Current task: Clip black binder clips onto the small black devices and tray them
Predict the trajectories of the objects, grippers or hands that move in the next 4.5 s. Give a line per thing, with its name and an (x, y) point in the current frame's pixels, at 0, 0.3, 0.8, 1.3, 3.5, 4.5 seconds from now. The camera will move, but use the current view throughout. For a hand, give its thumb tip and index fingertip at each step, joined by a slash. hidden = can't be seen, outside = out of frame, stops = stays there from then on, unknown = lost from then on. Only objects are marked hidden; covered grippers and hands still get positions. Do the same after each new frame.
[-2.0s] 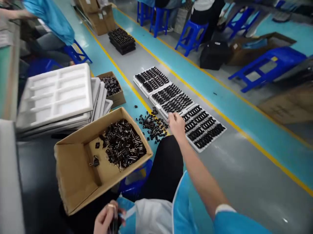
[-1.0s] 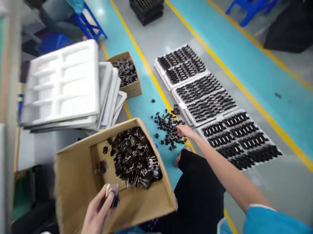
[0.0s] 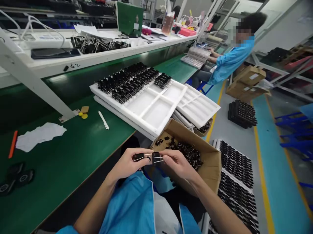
small black device: (143, 158) (135, 156) (140, 136) (157, 82) hidden hidden
black binder clip: (156, 157) (148, 155) (150, 136) (161, 83) hidden hidden
left hand: (151, 159)/(154, 152) (143, 156)/(148, 149) (132, 137)/(132, 124) (119, 131)/(117, 130) (232, 172)/(229, 167) (200, 177)/(194, 173)
right hand: (163, 155)/(156, 157) (154, 152)/(148, 154) (148, 133)/(145, 133) (159, 84)/(159, 83) (215, 193)/(214, 198) (203, 182)/(198, 182)

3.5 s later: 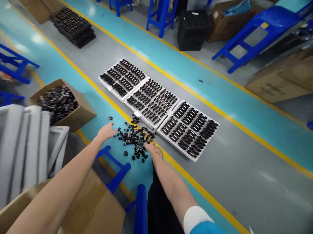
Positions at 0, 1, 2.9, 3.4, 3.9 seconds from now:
black binder clip: (111, 118) (111, 118) (111, 118) (112, 117) (129, 122)
left hand: (118, 129)/(115, 124) (137, 134)/(134, 135) unknown
right hand: (145, 142)/(150, 142) (141, 134)/(142, 135) (144, 145)/(149, 144) (131, 120)/(132, 115) (143, 130)/(145, 125)

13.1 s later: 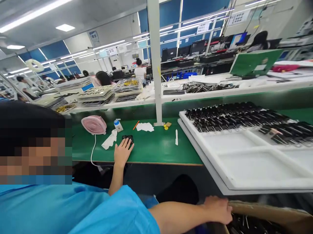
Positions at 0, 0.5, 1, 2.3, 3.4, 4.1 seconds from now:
open cardboard box of binder clips: (267, 220) (267, 220) outside outside outside outside
left hand: (213, 195)/(207, 197) (132, 140)/(131, 140) unknown

